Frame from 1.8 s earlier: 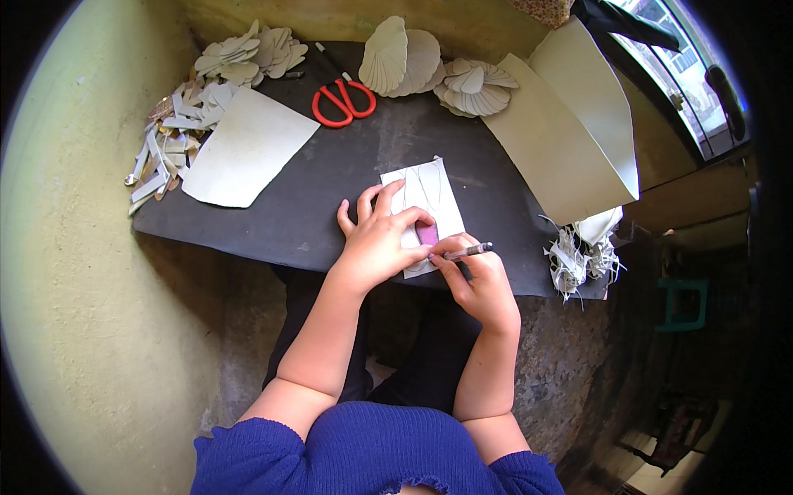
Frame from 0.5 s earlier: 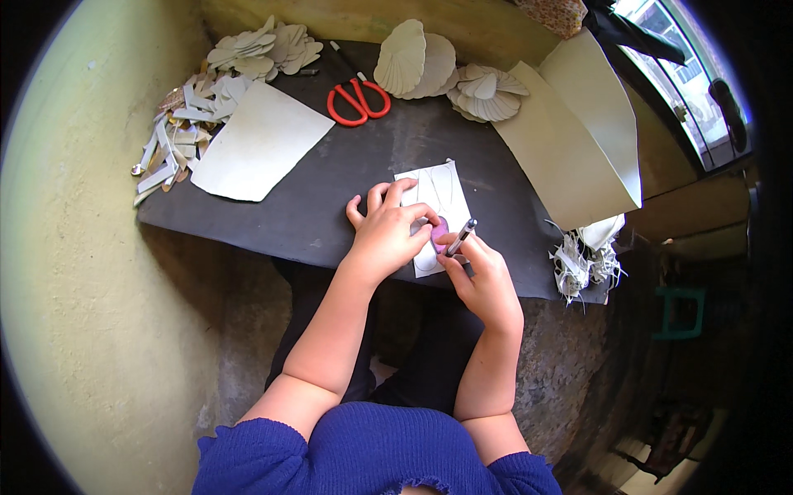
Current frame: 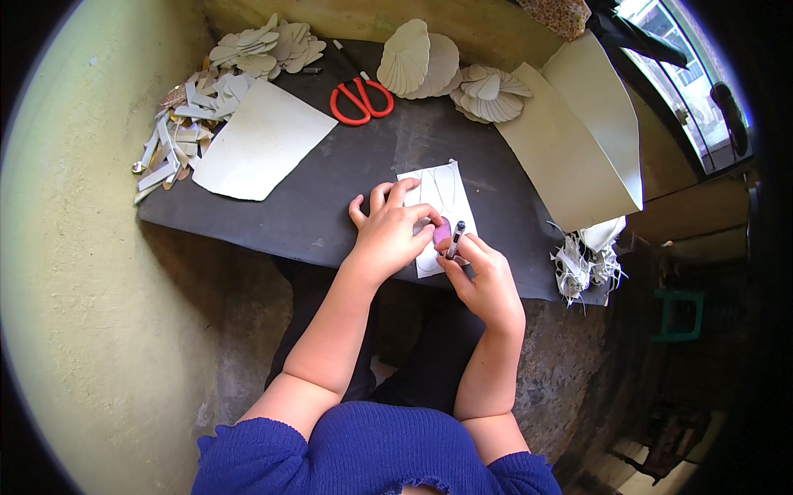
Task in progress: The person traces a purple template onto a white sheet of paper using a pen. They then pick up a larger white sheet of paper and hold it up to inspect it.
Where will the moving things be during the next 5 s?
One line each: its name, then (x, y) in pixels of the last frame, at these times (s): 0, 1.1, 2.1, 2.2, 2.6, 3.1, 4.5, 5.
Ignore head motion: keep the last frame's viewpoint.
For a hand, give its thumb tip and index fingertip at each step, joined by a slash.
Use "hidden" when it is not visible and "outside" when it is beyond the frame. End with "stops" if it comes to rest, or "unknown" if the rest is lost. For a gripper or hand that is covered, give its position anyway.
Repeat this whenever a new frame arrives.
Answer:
right hand: (443, 261)/(448, 250) (441, 251)/(448, 243) (441, 250)/(449, 242) (440, 247)/(445, 237) (439, 247)/(442, 237) (438, 246)/(442, 235) (437, 241)/(442, 233) (437, 237)/(440, 230)

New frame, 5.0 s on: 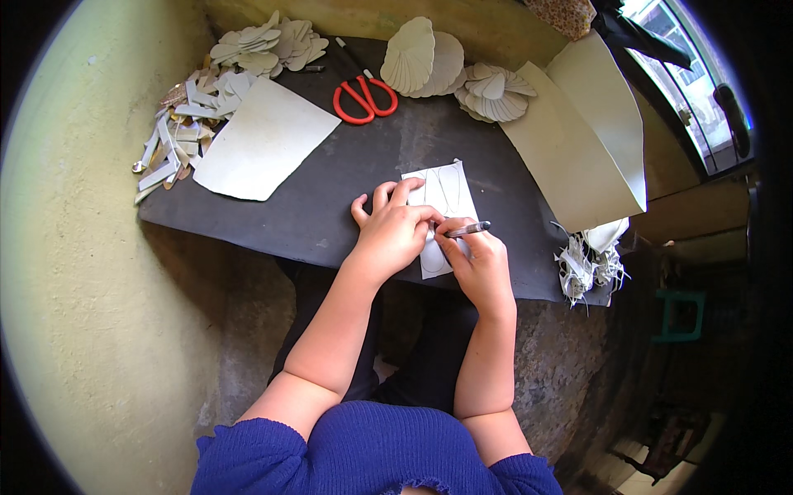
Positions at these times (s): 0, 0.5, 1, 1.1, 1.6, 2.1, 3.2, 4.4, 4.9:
pen: (465, 230) (466, 229) (466, 222) (464, 217) (464, 216) (468, 225) (479, 223) (471, 211) (469, 209)
left hand: (421, 227)/(433, 228) (420, 227)/(433, 227) (420, 225)/(434, 227) (420, 225)/(433, 227) (419, 226)/(432, 224) (421, 228)/(432, 224) (428, 233)/(433, 225) (438, 246)/(430, 204) unknown
right hand: (441, 238)/(444, 231) (440, 236)/(445, 230) (440, 236)/(443, 229) (440, 238)/(443, 229) (441, 236)/(443, 225) (443, 235)/(443, 222) (448, 228)/(453, 218) (441, 224)/(444, 212) (442, 226)/(445, 218)

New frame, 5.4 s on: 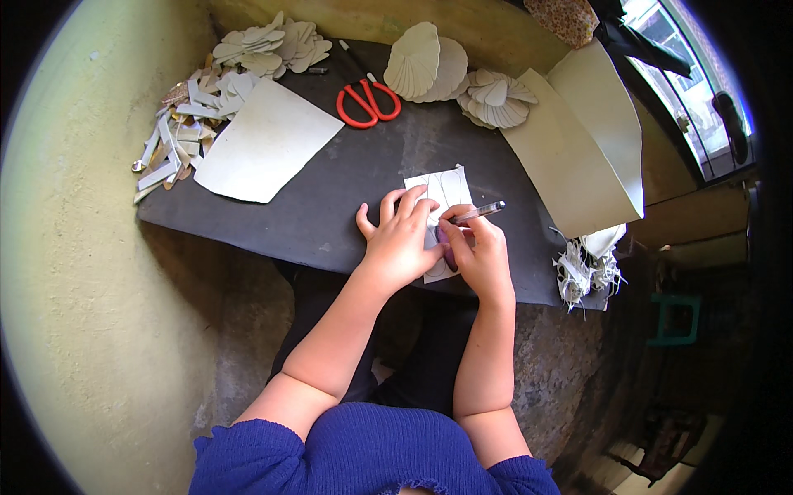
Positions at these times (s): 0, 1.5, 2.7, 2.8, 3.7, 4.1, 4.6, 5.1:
pen: (472, 214) (481, 207) (544, 226) (553, 224) (506, 233) (505, 234) (491, 245) (483, 246)
purple petal-shaped template: (445, 246) (446, 243) (442, 239) (443, 241) (455, 195) (469, 206) (469, 236) (459, 242)
left hand: (438, 251)/(431, 208) (438, 253)/(430, 209) (445, 265)/(434, 222) (446, 265)/(434, 221) (448, 192)/(432, 187) (471, 226)/(457, 222) (447, 221)/(451, 210) (443, 224)/(449, 217)
right hand: (444, 228)/(447, 221) (453, 218)/(455, 210) (514, 225)/(518, 221) (521, 219)/(524, 215) (487, 208)/(489, 196) (486, 208)/(489, 200) (480, 230)/(482, 224) (466, 242)/(474, 224)

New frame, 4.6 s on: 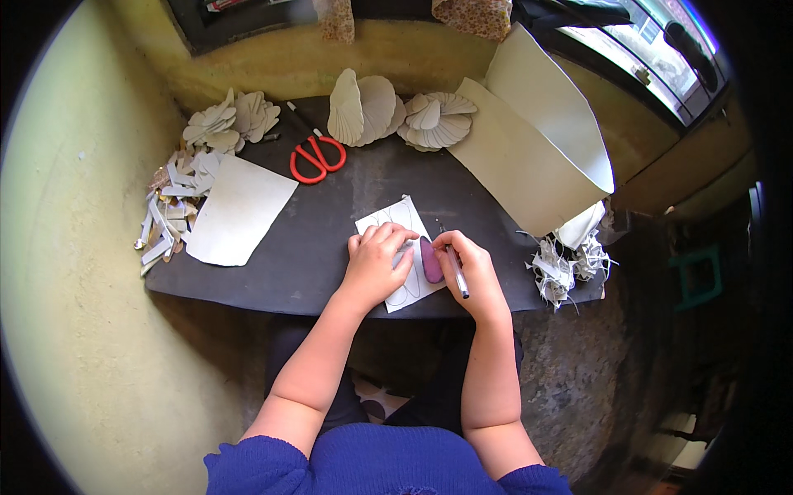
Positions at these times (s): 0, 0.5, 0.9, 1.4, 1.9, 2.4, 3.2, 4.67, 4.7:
pen: (454, 264) (448, 266) (441, 267) (442, 268) (440, 269) (447, 263) (452, 224) stops
left hand: (409, 250)/(412, 239) (407, 253)/(413, 246) (403, 254)/(412, 248) (402, 255)/(412, 249) (406, 271)/(412, 247) (423, 292)/(413, 244) stops
right hand: (439, 252)/(439, 246) (431, 266)/(435, 247) (424, 277)/(428, 251) (425, 278)/(427, 251) (424, 277)/(425, 250) (428, 260)/(427, 242) (433, 237)/(439, 226) (435, 243)/(441, 238) (433, 243)/(440, 238)

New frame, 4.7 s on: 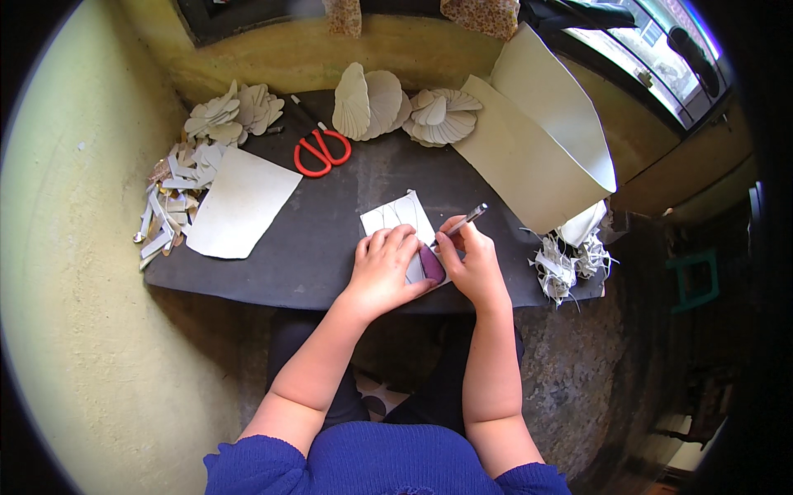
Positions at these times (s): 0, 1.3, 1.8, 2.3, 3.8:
pen: (460, 225) (469, 236) (470, 251) (464, 257) (463, 265)
right hand: (438, 239)/(444, 234) (450, 251)/(454, 248) (454, 262)/(458, 257) (449, 272)/(453, 267) (444, 279)/(450, 274)

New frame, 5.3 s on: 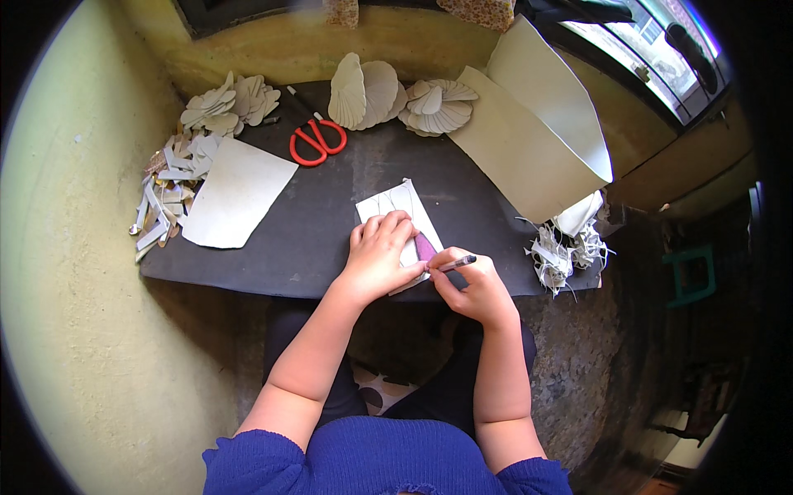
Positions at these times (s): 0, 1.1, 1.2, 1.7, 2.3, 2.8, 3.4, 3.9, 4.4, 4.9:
pen: (451, 265) (442, 258) (441, 256) (438, 253) (440, 250) (437, 248) (431, 239) (445, 229) (464, 218) (456, 219)
left hand: (421, 268)/(411, 233) (418, 259)/(417, 240) (417, 258)/(418, 239) (417, 258)/(418, 237) (418, 258)/(418, 239) (416, 255)/(418, 239) (409, 248)/(417, 238) (408, 249)/(417, 239) (430, 271)/(419, 242) (432, 271)/(419, 240)
right hand: (435, 273)/(438, 268) (430, 267)/(425, 255) (428, 265)/(423, 251) (425, 263)/(418, 248) (428, 266)/(418, 249) (423, 264)/(428, 257) (420, 253)/(412, 236) (430, 246)/(421, 231) (443, 234)/(437, 218) (436, 237)/(432, 221)

